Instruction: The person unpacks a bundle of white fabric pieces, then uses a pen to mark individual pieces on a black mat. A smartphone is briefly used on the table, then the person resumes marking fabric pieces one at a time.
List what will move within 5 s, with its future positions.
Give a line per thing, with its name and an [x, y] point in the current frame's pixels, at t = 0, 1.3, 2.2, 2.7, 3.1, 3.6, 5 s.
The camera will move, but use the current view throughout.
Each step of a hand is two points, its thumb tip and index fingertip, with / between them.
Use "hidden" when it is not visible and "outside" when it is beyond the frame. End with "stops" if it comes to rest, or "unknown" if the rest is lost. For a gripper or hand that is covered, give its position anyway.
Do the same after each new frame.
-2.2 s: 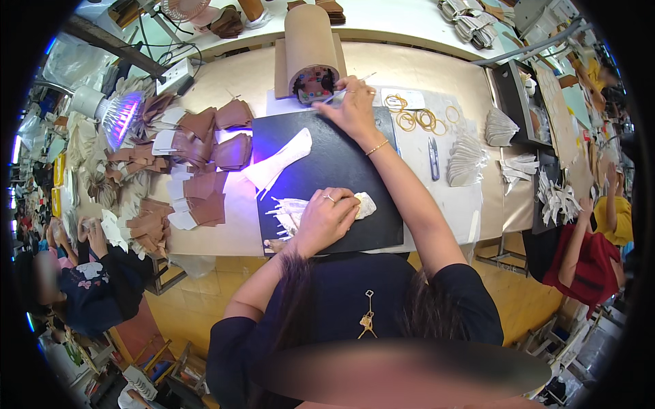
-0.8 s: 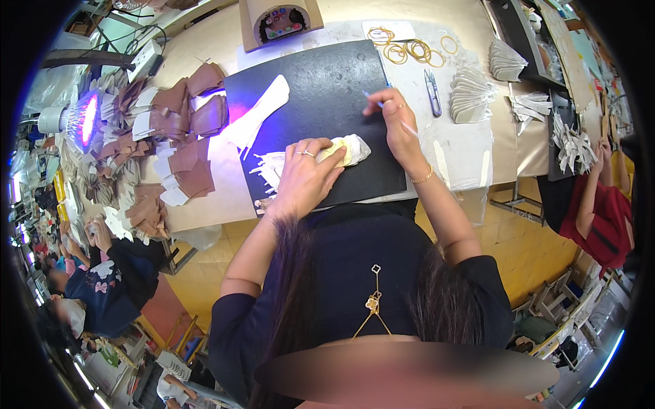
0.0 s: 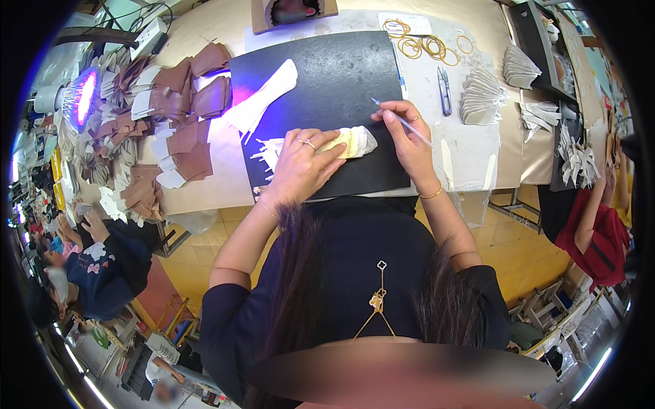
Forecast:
thin blue marking pen: [402, 122] [374, 122] [388, 154] [368, 134] [372, 135] [366, 141] [394, 138]
yellow and white template block: [338, 143] [340, 143] [290, 121] [312, 138] [321, 142] [271, 130] [334, 143]
white fabric piece: [361, 138] [361, 138] [298, 115] [333, 130] [338, 132] [280, 124] [262, 98]
left hand: [340, 161]/[342, 147] [343, 160]/[345, 146] [293, 141]/[282, 117] [321, 153]/[310, 128] [327, 156]/[319, 133] [284, 149]/[265, 123] [334, 163]/[335, 147]
right hand: [384, 114]/[379, 107] [352, 122]/[360, 122] [367, 144]/[366, 139] [336, 137]/[345, 132] [341, 147]/[352, 132] [345, 149]/[354, 141] [373, 128]/[381, 124]

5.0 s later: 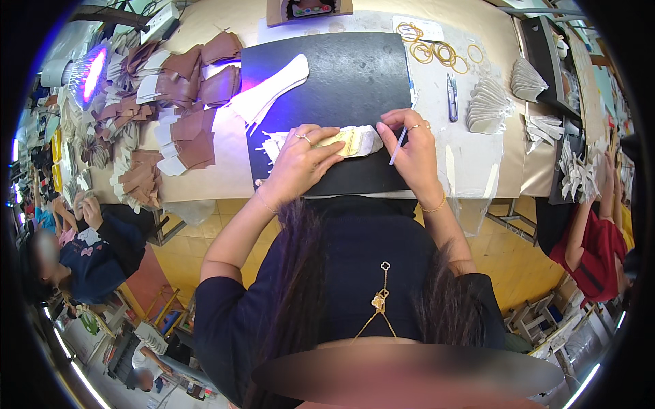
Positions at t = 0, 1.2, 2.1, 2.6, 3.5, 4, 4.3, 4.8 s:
thin blue marking pen: [400, 140] [368, 128] [398, 148] [397, 148] [423, 133] [420, 133] [418, 133] [395, 141]
yellow and white template block: [340, 141] [342, 143] [335, 138] [299, 116] [346, 143] [350, 142] stops
white fabric piece: [363, 138] hidden [354, 131] [317, 112] [271, 91] stops
left hand: [339, 160]/[341, 145] [340, 158]/[343, 146] [338, 153]/[339, 129] [309, 137]/[295, 104] [351, 167]/[351, 147] [347, 160]/[348, 147] stops
right hand: [380, 128]/[388, 125] [349, 132]/[356, 132] [375, 138]/[375, 135] [375, 139]/[373, 135] [412, 124]/[404, 124] [408, 122]/[400, 125] [404, 122]/[397, 125] [370, 140]/[375, 143]

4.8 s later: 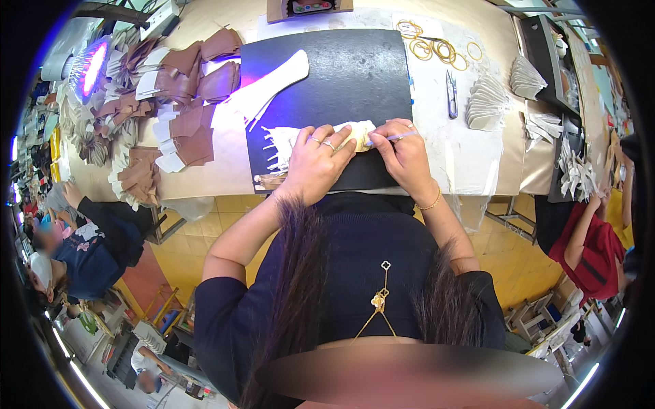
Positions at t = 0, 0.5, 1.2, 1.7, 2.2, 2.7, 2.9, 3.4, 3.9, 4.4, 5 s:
thin blue marking pen: [395, 137] [402, 119] [393, 129] [408, 129] [412, 119] [404, 125] [390, 129] [400, 111] [402, 122] [391, 124] [388, 129]
yellow and white template block: [351, 136] [351, 138] [294, 140] [282, 69] [346, 136] [350, 135] [350, 135] [352, 137] [334, 123] [345, 134] [278, 113]
white fabric piece: [368, 131] [368, 131] [312, 127] [301, 61] [273, 86] stops
white fabric piece: hidden hidden [283, 138] [283, 138] [283, 138] [283, 138] [283, 138] [283, 138] [358, 117] [365, 130] [298, 102]
left hand: [350, 155]/[351, 142] [344, 159]/[351, 144] [297, 158]/[289, 134] [292, 82]/[286, 68] [344, 152]/[347, 139] [346, 151]/[349, 139] [349, 150]/[350, 138] [348, 150]/[352, 136] [337, 136]/[331, 112] [345, 149]/[346, 123] [290, 127]/[276, 95]
right hand: [369, 135]/[375, 138] [375, 115]/[378, 116] [373, 122]/[370, 122] [389, 119]/[385, 120] [399, 109]/[389, 114] [387, 118]/[382, 125] [369, 127]/[372, 133] [380, 105]/[381, 109] [386, 113]/[375, 115] [366, 122]/[370, 112] [364, 121]/[366, 116]

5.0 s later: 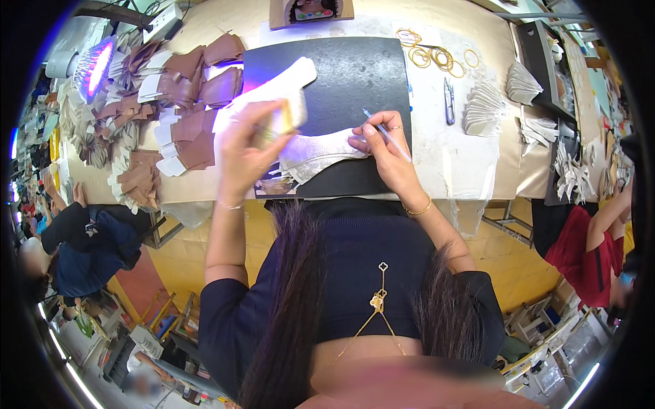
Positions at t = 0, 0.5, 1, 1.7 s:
thin blue marking pen: [387, 135] [403, 138] [412, 129] [406, 131]
yellow and white template block: [280, 119] [293, 76] [347, 144] [343, 141]
white fabric piece: [300, 108] [308, 69] [277, 93] [277, 93]
left hand: [292, 133]/[280, 101] [302, 96]/[291, 69] [336, 162]/[337, 144] [332, 158]/[334, 146]
right hand: [364, 127]/[366, 123] [384, 126]/[384, 124] [393, 116]/[393, 114] [390, 117]/[385, 109]

